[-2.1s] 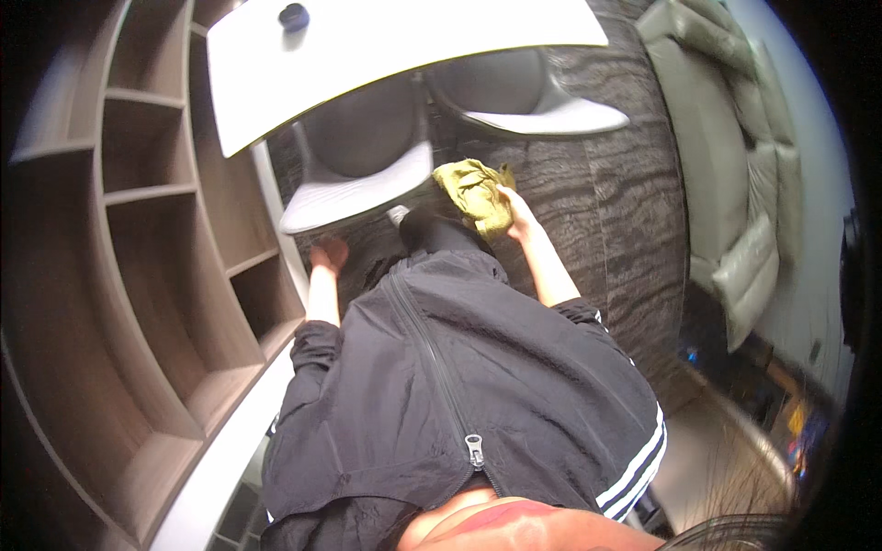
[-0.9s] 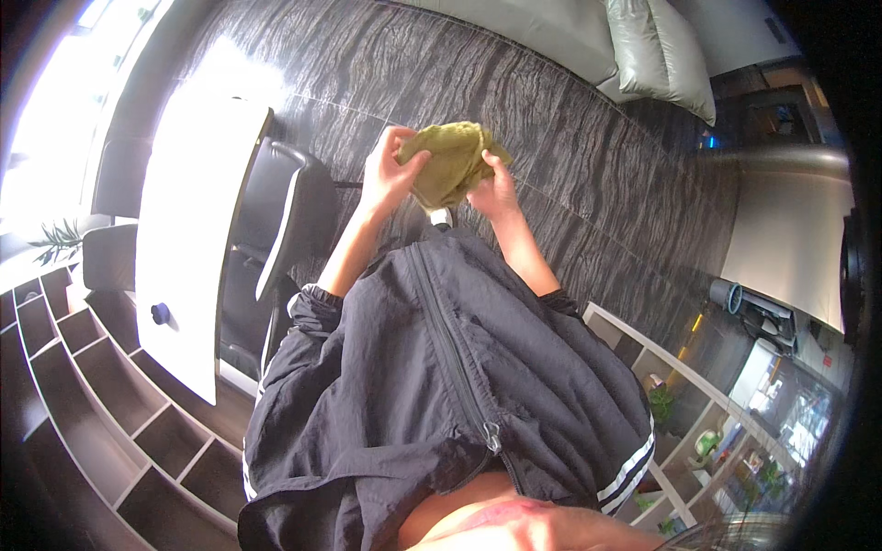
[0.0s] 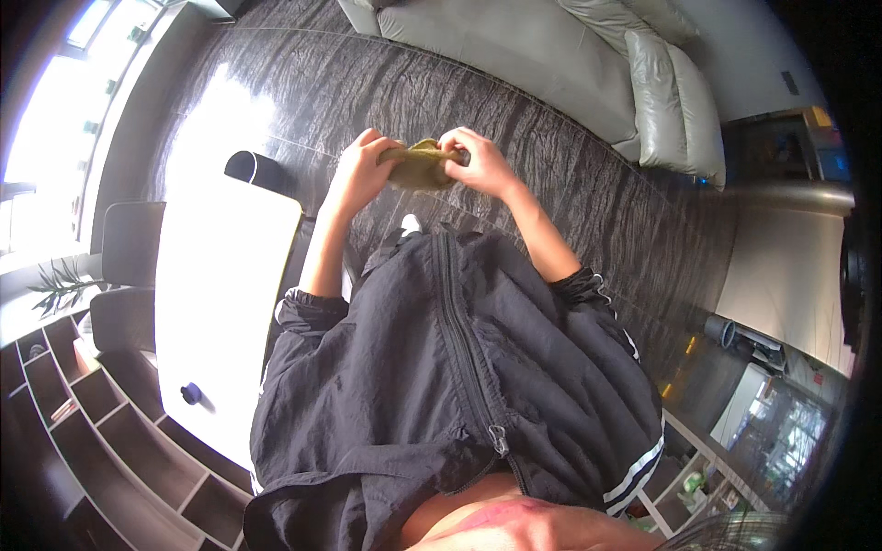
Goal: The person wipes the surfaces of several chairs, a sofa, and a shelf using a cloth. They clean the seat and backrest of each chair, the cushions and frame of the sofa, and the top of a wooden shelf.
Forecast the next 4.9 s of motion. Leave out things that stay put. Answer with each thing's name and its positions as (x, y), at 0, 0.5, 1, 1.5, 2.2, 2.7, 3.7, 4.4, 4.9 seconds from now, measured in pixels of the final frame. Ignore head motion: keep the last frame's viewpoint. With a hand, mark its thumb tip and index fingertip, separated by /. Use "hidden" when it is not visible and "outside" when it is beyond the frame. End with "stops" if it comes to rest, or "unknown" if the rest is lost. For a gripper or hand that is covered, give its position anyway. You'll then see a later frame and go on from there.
olive-green cleaning cloth: (420, 165) (396, 103) (390, 12) outside outside outside outside outside (443, 0)
left hand: (397, 161)/(399, 149) (398, 70)/(393, 65) (367, 2)/outside outside outside outside outside (472, 4)/outside (435, 2)/outside
right hand: (447, 161)/(446, 147) (412, 122)/(415, 106) (417, 14)/(418, 12) outside outside outside (486, 21)/(490, 17) (480, 2)/outside (438, 3)/outside

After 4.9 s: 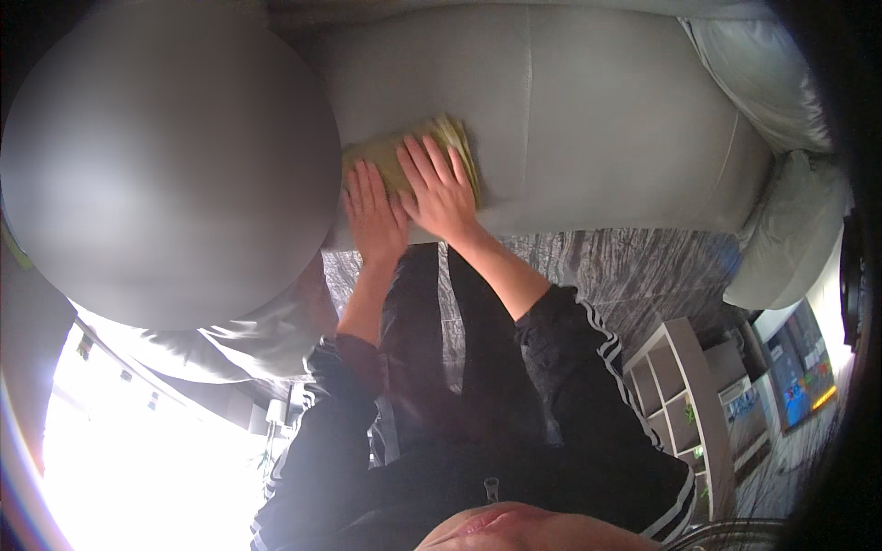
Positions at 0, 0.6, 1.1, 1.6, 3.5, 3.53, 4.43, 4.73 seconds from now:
olive-green cleaning cloth: (402, 165) (431, 90) (474, 181) (531, 29) (619, 133) (617, 143) (693, 90) (681, 156)
left hand: (395, 195)/(372, 164) (437, 119)/(417, 77) (478, 224)/(467, 184) (540, 35)/outside (622, 166)/(609, 128) (621, 176)/(608, 139) (696, 104)/(695, 67) (675, 182)/(682, 147)
right hand: (401, 192)/(400, 149) (432, 120)/(436, 76) (469, 211)/(483, 176) (537, 32)/outside (620, 160)/(632, 126) (619, 170)/(631, 137) (694, 100)/(707, 74) (670, 173)/(690, 152)

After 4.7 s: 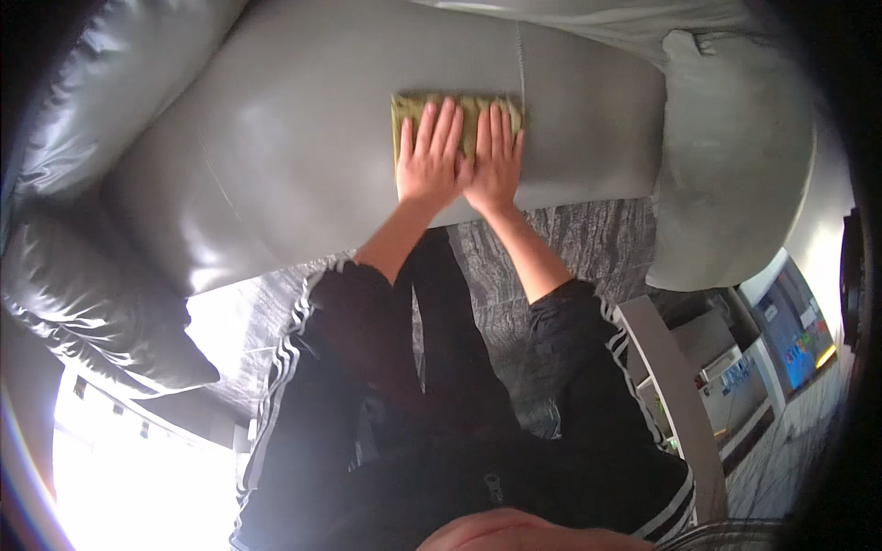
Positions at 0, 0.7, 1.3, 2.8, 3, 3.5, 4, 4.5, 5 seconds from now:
olive-green cleaning cloth: (464, 121) (449, 74) (586, 89) (605, 287) (645, 324) (764, 304) (803, 168) (792, 107) (761, 243)
left hand: (464, 158)/(456, 111) (471, 93)/(429, 55) (626, 136)/(627, 104) (374, 244)/(368, 231) (431, 235)/(426, 225) (519, 248)/(500, 231) (740, 127)/(732, 106) (769, 60)/(766, 45) (765, 57)/(764, 39)
right hand: (455, 148)/(483, 111) (459, 92)/(461, 43) (603, 129)/(613, 113) (613, 294)/(619, 283) (653, 328)/(659, 316) (773, 318)/(770, 297) (795, 183)/(804, 169) (782, 123)/(791, 107) (749, 254)/(762, 245)

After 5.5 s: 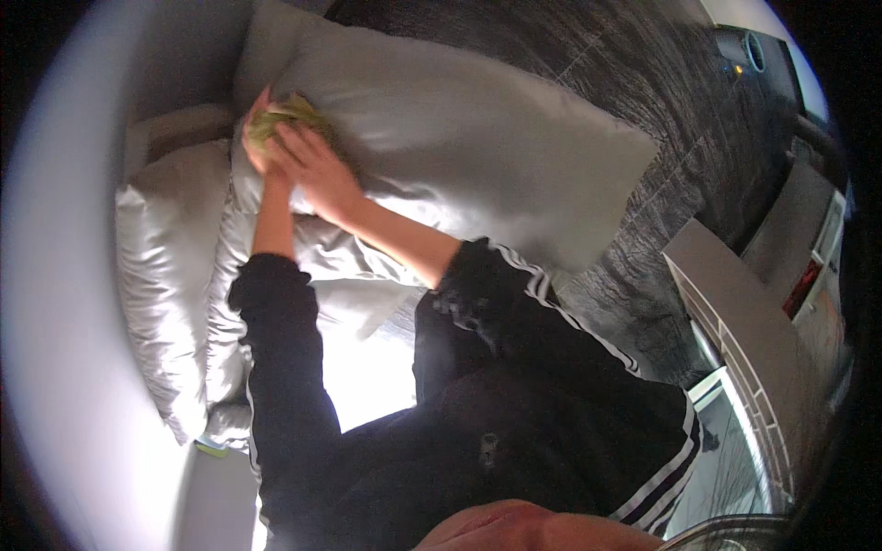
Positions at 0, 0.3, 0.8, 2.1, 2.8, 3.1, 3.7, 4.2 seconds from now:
olive-green cleaning cloth: (289, 121) (265, 149) (587, 207) (310, 212) (483, 273) (287, 238) (340, 250) (554, 343)
left hand: (274, 115)/(262, 96) (232, 136)/(231, 119) (232, 137)/(223, 120) (254, 206)/(228, 201) (259, 212)/(243, 203) (262, 235)/(253, 219) (270, 234)/(265, 223) (323, 315)/(320, 306)
right hand: (300, 177)/(271, 149) (291, 195)/(263, 174) (569, 232)/(569, 211) (332, 247)/(312, 233) (431, 274)/(463, 263) (291, 275)/(270, 263) (360, 271)/(341, 261) (539, 335)/(551, 328)

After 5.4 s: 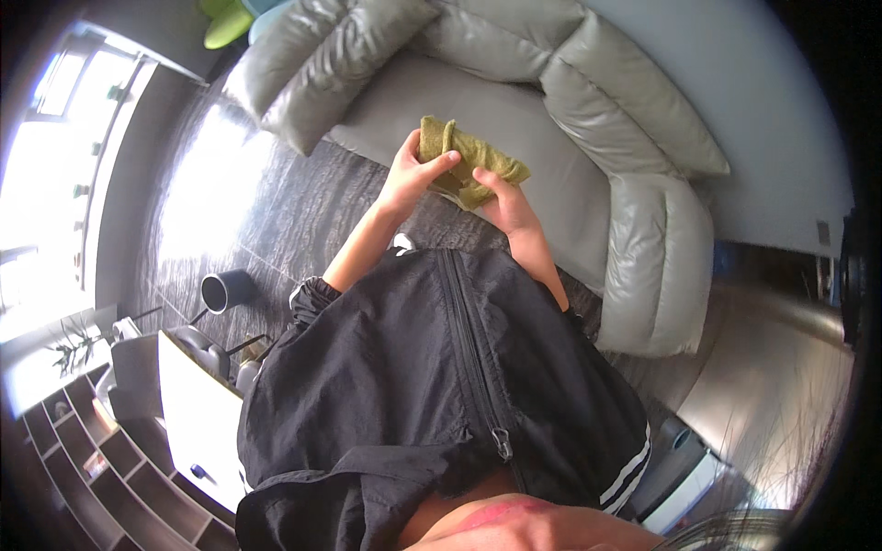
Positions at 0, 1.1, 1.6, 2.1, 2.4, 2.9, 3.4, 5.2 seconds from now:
olive-green cleaning cloth: (466, 163) (266, 77) (265, 76) (252, 89) (262, 64) (296, 24) (264, 66) (355, 21)
left hand: (453, 152)/(445, 135) (249, 98)/(256, 93) (251, 128)/(256, 134) (258, 117)/(260, 120) (257, 124)/(258, 127) (256, 125)/(263, 125) (250, 122)/(261, 124) (313, 38)/(318, 23)
right hand: (482, 169)/(465, 151) (273, 62)/(272, 62) (268, 81)/(263, 67) (255, 89)/(250, 85) (273, 54)/(268, 49) (302, 26)/(297, 25) (279, 59)/(273, 56) (360, 24)/(357, 16)

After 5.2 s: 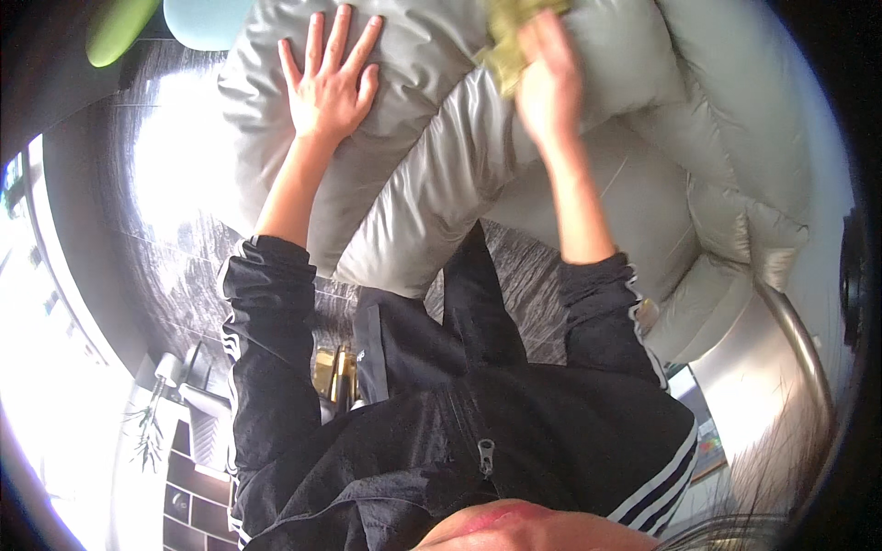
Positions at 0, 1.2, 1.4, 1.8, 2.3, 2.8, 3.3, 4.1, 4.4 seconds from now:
olive-green cleaning cloth: (513, 39) (457, 166) (393, 276) (503, 157) (507, 145) (484, 232) (276, 435) (231, 432) (228, 437)
right hand: (531, 55)/(521, 25) (440, 205)/(432, 180) (383, 286)/(367, 282) (537, 196)/(536, 159) (489, 182)/(500, 160) (492, 228)/(489, 211) (256, 436)/(226, 418) (197, 422)/(212, 423) (209, 432)/(215, 421)

